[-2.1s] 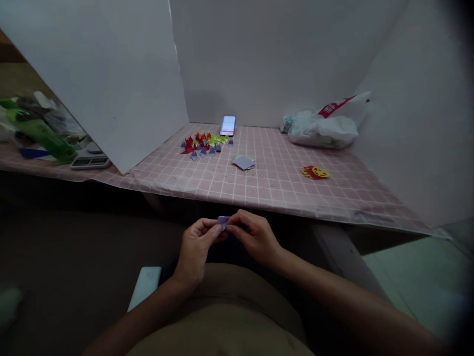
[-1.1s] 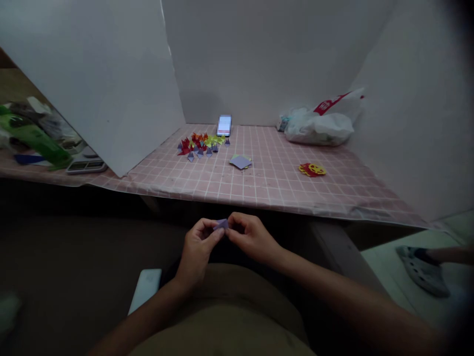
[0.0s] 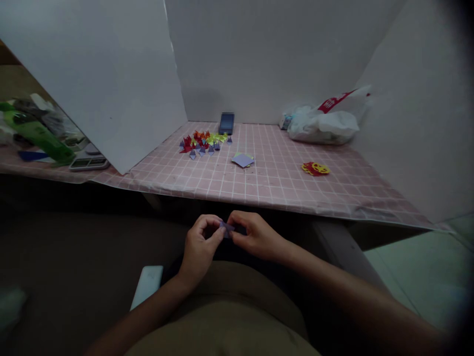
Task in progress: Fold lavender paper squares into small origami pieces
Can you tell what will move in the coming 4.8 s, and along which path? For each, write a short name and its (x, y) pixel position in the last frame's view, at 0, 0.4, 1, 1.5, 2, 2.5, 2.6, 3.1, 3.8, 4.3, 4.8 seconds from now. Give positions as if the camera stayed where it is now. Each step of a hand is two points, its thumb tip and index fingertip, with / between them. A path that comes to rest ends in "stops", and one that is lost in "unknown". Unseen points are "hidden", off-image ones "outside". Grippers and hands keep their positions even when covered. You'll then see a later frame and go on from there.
left hand: (224, 227)/(223, 227) (222, 229)/(217, 233) (223, 226)/(222, 225) (223, 230)/(224, 230) (224, 232)/(227, 237) (220, 231)/(223, 230) (222, 231)/(224, 231) (223, 230)/(222, 234) (224, 230)/(224, 233) (225, 232)/(223, 231) (222, 232)/(219, 231)

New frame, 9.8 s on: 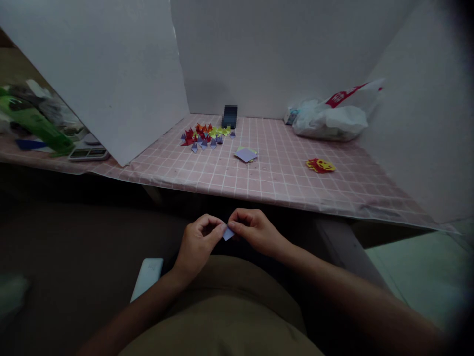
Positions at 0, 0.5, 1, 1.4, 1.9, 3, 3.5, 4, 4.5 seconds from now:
folded lavender paper: (227, 233) (226, 232) (228, 221) (229, 227) (222, 220) (226, 215) stops
left hand: (225, 225)/(224, 231) (224, 223)/(225, 229) (225, 225)/(228, 223) (224, 228)/(227, 226) (216, 223)/(220, 222) (220, 222)/(220, 223) (220, 222)/(222, 223) (222, 223)/(224, 224) (224, 223)/(220, 221)
right hand: (227, 225)/(231, 231) (228, 221)/(232, 231) (231, 213)/(234, 223) (231, 218)/(234, 228) (225, 231)/(225, 229) (228, 222)/(231, 226) stops

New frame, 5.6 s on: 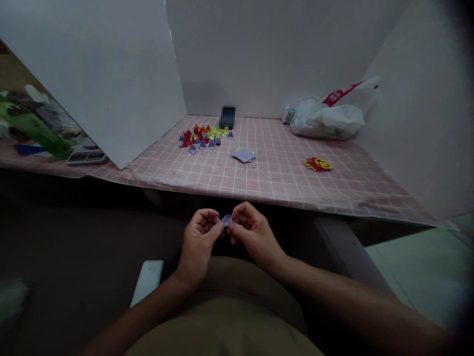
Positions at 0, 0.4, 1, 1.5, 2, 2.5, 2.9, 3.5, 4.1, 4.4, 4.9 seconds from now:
left hand: (226, 222)/(218, 216) (225, 222)/(217, 217) (219, 219)/(212, 218) (218, 221)/(211, 219) (220, 223)/(213, 220) (224, 223)/(216, 220) (226, 225)/(223, 221) (222, 221)/(220, 224) stops
right hand: (228, 226)/(234, 220) (229, 226)/(234, 221) (224, 224)/(227, 220) (225, 225)/(223, 224) (227, 226)/(229, 228) (227, 227)/(232, 228) (227, 226)/(233, 219) (224, 223)/(229, 218) (223, 223)/(227, 228) (222, 223)/(229, 230) (223, 223)/(229, 231)

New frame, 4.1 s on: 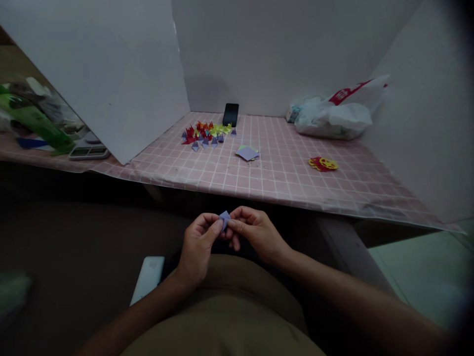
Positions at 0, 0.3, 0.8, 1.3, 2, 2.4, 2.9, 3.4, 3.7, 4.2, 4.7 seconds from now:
left hand: (223, 220)/(222, 223) (223, 221)/(223, 225) (225, 221)/(223, 225) (225, 221)/(225, 226) (227, 222)/(224, 225) (228, 223)/(227, 227) (232, 226)/(226, 225) (230, 226)/(224, 222) (231, 224)/(226, 226) (228, 224)/(230, 225) (225, 226)/(230, 223)
right hand: (226, 221)/(230, 226) (226, 221)/(232, 228) (226, 221)/(232, 229) (226, 220)/(229, 227) (227, 222)/(229, 216) (227, 224)/(229, 213) (231, 222)/(235, 213) (231, 220)/(235, 214) (231, 220)/(234, 217) (230, 220)/(233, 218) (228, 223)/(228, 213)

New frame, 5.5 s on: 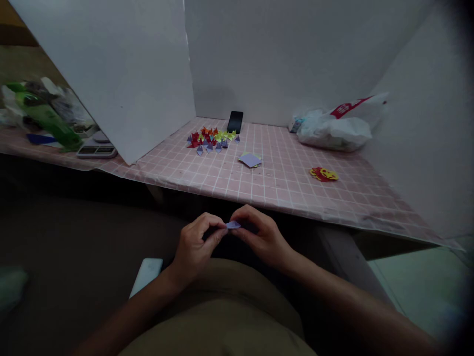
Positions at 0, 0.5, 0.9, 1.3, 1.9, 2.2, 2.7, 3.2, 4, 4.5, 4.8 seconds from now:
folded lavender paper: (233, 225) (230, 229) (230, 231) (230, 232) (230, 230) (228, 232) (228, 236) (226, 239) (230, 233) stops
right hand: (232, 229)/(232, 225) (234, 230)/(239, 238) (233, 233)/(239, 240) (235, 231)/(238, 233) (238, 234)/(237, 243) (235, 229)/(238, 230) (230, 229)/(238, 242) (229, 230)/(233, 242) (229, 223)/(233, 237) (231, 229)/(234, 233) (231, 228)/(233, 229)

